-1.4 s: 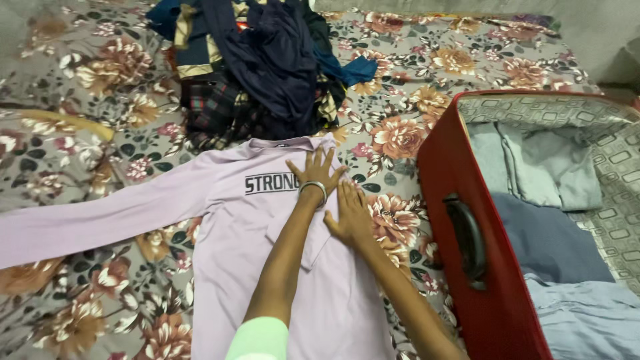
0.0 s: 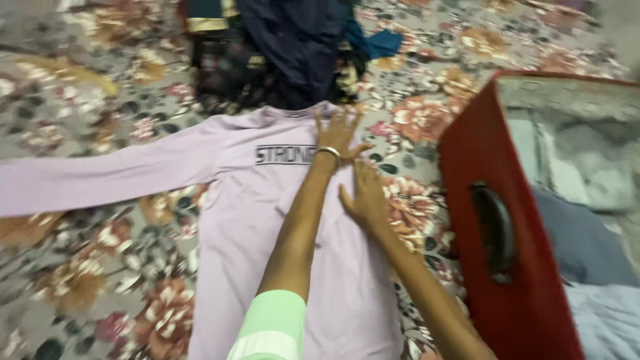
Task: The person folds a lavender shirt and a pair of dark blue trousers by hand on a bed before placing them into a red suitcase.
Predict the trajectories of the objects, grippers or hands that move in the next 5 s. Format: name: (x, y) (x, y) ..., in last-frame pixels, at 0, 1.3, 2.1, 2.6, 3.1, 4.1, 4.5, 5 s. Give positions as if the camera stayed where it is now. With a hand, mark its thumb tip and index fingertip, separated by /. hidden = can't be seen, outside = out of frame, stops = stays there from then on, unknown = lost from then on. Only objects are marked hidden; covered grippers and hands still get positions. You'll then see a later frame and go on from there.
lavender long-sleeved shirt: (280, 228) (280, 228) (262, 206) (252, 220) (294, 209) (279, 243) (260, 240) (260, 262)
left hand: (370, 148)/(358, 111) outside outside outside (109, 157)/(101, 151) (257, 223)/(260, 211) (257, 249)/(249, 238) (274, 232)/(242, 189)
right hand: (341, 186)/(360, 159) outside outside (4, 208)/(7, 182) (160, 139)/(161, 138) (232, 131)/(239, 143) (255, 134)/(255, 123) (291, 199)/(314, 174)

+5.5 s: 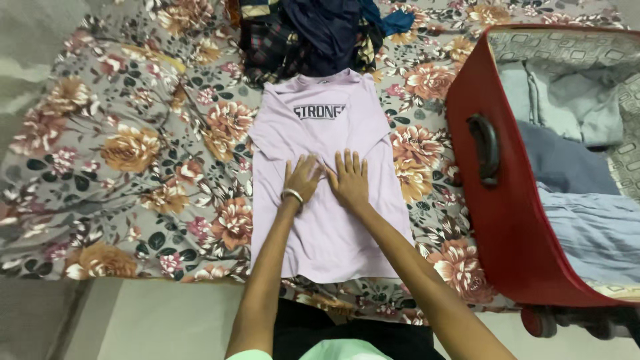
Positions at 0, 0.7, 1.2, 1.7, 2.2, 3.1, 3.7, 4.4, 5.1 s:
lavender long-sleeved shirt: (326, 175) (326, 175) (326, 175) (326, 175) (326, 175) (309, 170) (318, 184) (330, 183) (340, 189)
left hand: (322, 169)/(314, 154) (321, 170)/(305, 153) (322, 178)/(307, 160) (320, 178)/(291, 155) (275, 191)/(239, 176) (277, 224)/(251, 213) (290, 276)/(291, 248) (331, 224)/(303, 192) (321, 215)/(304, 194)
right hand: (328, 173)/(339, 153) (328, 171)/(341, 152) (330, 178)/(344, 159) (331, 172)/(346, 153) (267, 135)/(283, 113) (258, 116)/(261, 105) (286, 106)/(281, 96) (281, 134)/(277, 113) (301, 174)/(300, 151)

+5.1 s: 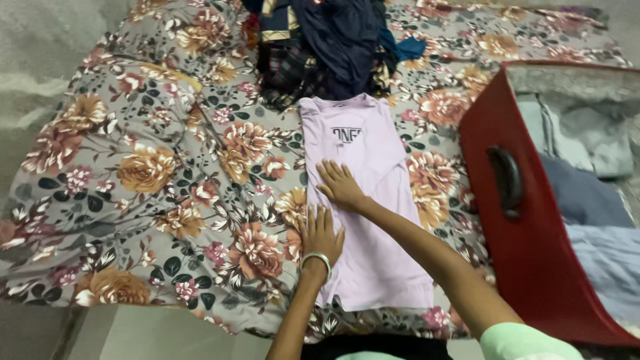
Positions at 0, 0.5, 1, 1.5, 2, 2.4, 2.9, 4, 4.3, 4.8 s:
lavender long-sleeved shirt: (362, 200) (362, 200) (354, 203) (348, 200) (353, 200) (346, 200) (350, 205) (351, 219) stops
left hand: (342, 230)/(325, 208) (388, 189)/(383, 164) (376, 114)/(373, 116) (381, 125)/(366, 114) (351, 124)/(339, 115) (382, 155)/(367, 128) (374, 195)/(374, 178) (394, 223)/(385, 192) (388, 216)/(379, 182) (383, 205)/(375, 178)
right hand: (320, 187)/(319, 165) (369, 205)/(372, 175) (384, 162)/(404, 148) (383, 155)/(392, 150) (370, 163)/(385, 139) (370, 187)/(377, 172) (395, 220)/(397, 206) (401, 268)/(417, 248) (419, 292)/(427, 276) (412, 314)/(414, 301)

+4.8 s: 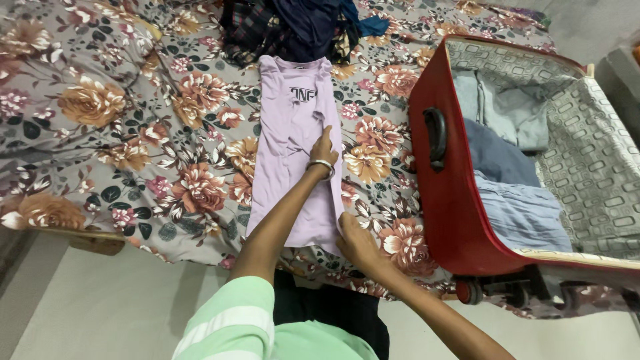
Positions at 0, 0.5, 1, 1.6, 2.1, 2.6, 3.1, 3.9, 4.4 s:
left hand: (334, 153)/(328, 126) (335, 167)/(332, 146) (320, 129)/(311, 121) (304, 107)/(303, 103) (329, 122)/(319, 104) (330, 117)/(313, 93) (268, 70)/(273, 55) (271, 64)/(263, 55) (268, 66)/(266, 52)
right hand: (341, 236)/(343, 224) (300, 234)/(311, 200) (298, 235)/(312, 200) (298, 234)/(311, 199) (296, 231)/(310, 196) (297, 240)/(307, 201) (326, 115)/(323, 106) (314, 78)/(326, 67) (325, 75)/(328, 62)

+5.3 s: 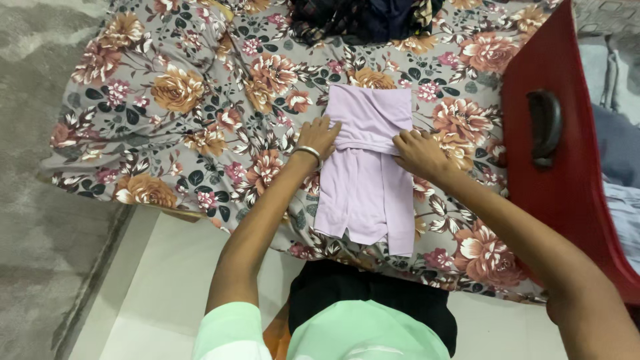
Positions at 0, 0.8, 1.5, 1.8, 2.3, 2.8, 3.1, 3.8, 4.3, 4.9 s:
left hand: (330, 143)/(339, 123) (354, 112)/(361, 103) (360, 118)/(331, 82) (330, 106)/(325, 99) (317, 104)/(315, 103) (331, 110)/(316, 103) (307, 125)/(303, 120) (311, 127)/(304, 116) (351, 115)/(352, 99) (344, 108)/(332, 88)
right hand: (397, 158)/(399, 141) (371, 121)/(369, 109) (372, 116)/(382, 90) (393, 102)/(397, 91) (395, 99)/(397, 90) (390, 101)/(394, 93) (389, 105)/(395, 90) (387, 104)/(397, 86) (361, 120)/(370, 97) (358, 120)/(377, 92)

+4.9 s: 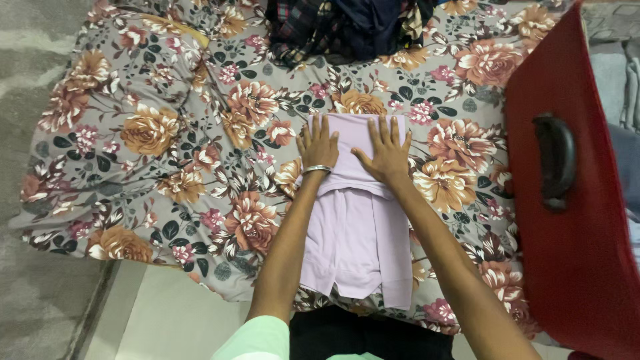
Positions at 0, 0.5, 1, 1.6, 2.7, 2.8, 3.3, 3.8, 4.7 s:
lavender long-sleeved shirt: (356, 206) (356, 206) (353, 207) (361, 160) (353, 223) (351, 222) (358, 212) stops
left hand: (338, 135)/(324, 115) (332, 142)/(321, 121) (326, 130)/(318, 108) (324, 98)/(319, 82) (319, 265)/(325, 239) (320, 256)/(319, 234) (321, 175)/(313, 180) (314, 173)/(310, 177) (316, 167)/(318, 171)
right hand: (354, 151)/(372, 118) (356, 152)/(373, 123) (383, 133)/(379, 117) (395, 82)/(397, 62) (399, 262)/(393, 229) (390, 257)/(390, 230) (389, 205)/(390, 198) (385, 219)/(385, 211) (384, 219)/(383, 213)

